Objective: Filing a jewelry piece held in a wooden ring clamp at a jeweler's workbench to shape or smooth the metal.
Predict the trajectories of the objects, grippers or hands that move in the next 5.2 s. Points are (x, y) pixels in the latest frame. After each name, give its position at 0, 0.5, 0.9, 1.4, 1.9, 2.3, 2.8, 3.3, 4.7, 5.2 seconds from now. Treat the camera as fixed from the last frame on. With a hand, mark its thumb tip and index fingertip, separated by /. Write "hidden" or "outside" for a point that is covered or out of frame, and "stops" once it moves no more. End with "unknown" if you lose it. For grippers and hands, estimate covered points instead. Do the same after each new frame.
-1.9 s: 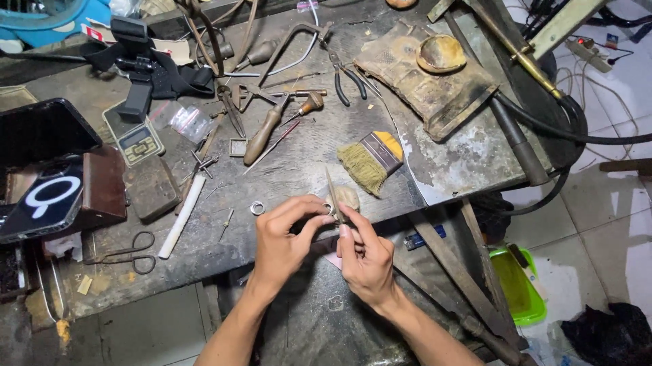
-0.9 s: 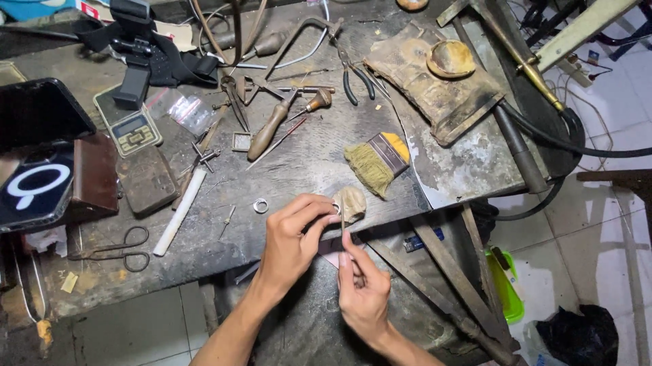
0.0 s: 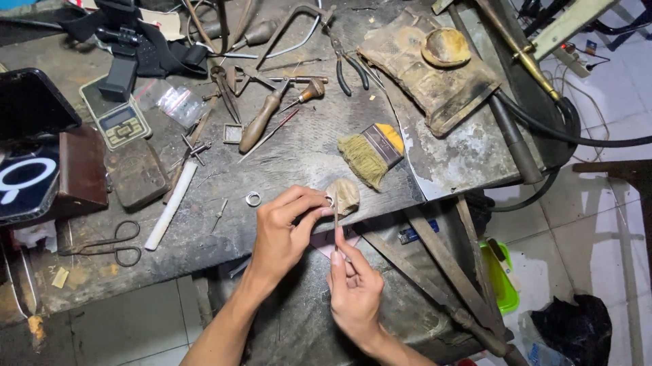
right hand: (333, 259)/(335, 232) (334, 260)/(335, 234) (335, 258)/(334, 231) (333, 260)/(334, 233) (333, 260)/(332, 236) (332, 255)/(332, 230) (330, 264)/(332, 239) (332, 263)/(330, 241) (334, 254)/(333, 229) (337, 244)/(335, 222)

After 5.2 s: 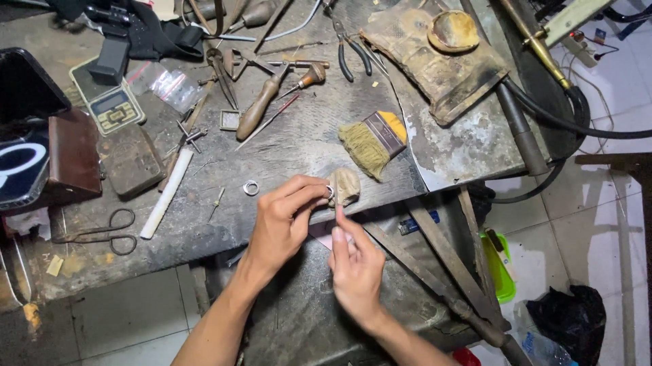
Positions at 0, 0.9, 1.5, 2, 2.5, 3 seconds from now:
slim metal hand file: (336, 200) (335, 203) (332, 187) (332, 187) (329, 184) (326, 185)
right hand: (335, 234)/(333, 212) (333, 243)/(332, 216) (336, 216)/(331, 191) (334, 223)/(328, 201) (333, 219)/(329, 193) (332, 219)/(326, 193)

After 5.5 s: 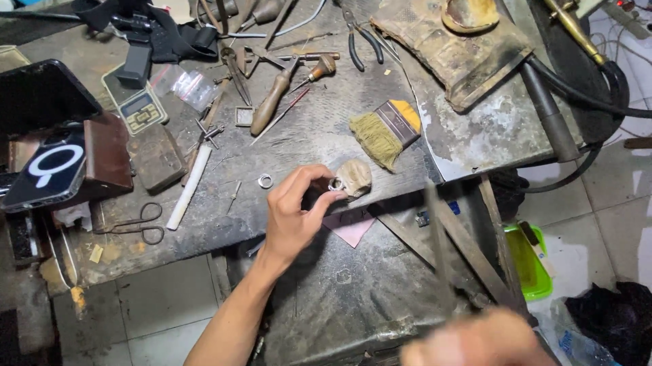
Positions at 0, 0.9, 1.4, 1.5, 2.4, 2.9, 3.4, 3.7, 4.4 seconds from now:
slim metal hand file: hidden (347, 184) (343, 171) (350, 198) (349, 198) (348, 203) (348, 190) (350, 184) (347, 178)
left hand: (343, 188)/(331, 178) (338, 187)/(339, 187) (336, 187)/(339, 188) (337, 187)/(340, 189) (338, 187)/(340, 189) stops

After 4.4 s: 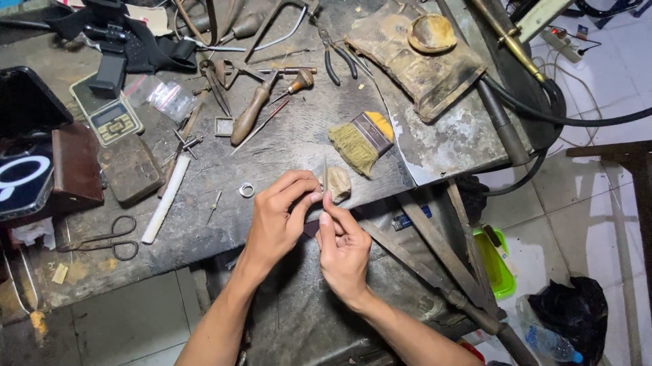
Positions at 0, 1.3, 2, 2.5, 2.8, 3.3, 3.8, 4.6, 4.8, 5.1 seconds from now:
slim metal hand file: (325, 185) (323, 178) (328, 209) (326, 214) (324, 181) (325, 183) (326, 188) (327, 187) (327, 194) (323, 182)
right hand: (323, 219)/(321, 197) (331, 208)/(323, 191) (325, 243)/(325, 221) (323, 245)/(321, 225) (327, 215)/(320, 199) (328, 217)/(322, 198) (329, 223)/(323, 205) (328, 219)/(325, 199) (328, 227)/(325, 207) (331, 213)/(323, 194)

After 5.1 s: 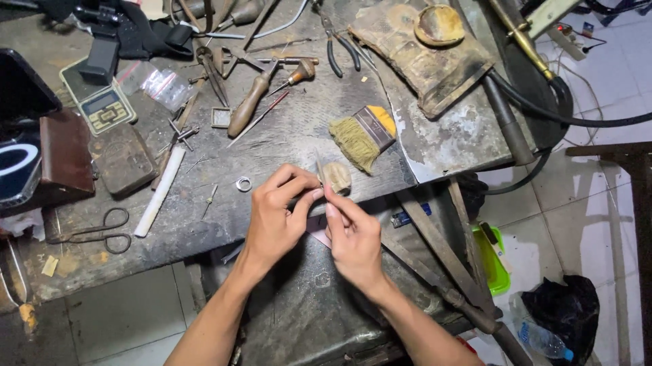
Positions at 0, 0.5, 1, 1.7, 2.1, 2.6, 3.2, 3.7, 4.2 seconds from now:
slim metal hand file: (322, 178) (322, 174) (325, 177) (329, 214) (326, 207) (326, 214) (325, 188) (324, 183) (326, 189)
right hand: (330, 209)/(322, 190) (332, 208)/(327, 185) (331, 213)/(327, 191) (328, 248)/(326, 227) (325, 242)/(326, 217) (326, 249)/(324, 228) (326, 225)/(324, 204) (325, 220)/(322, 200) (325, 228)/(322, 207)

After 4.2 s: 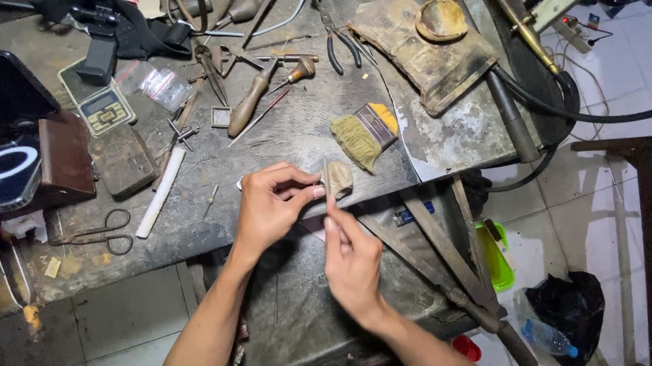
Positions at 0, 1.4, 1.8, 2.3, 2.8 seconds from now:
slim metal hand file: (327, 188) (329, 197) (331, 193) (328, 206) (329, 202)

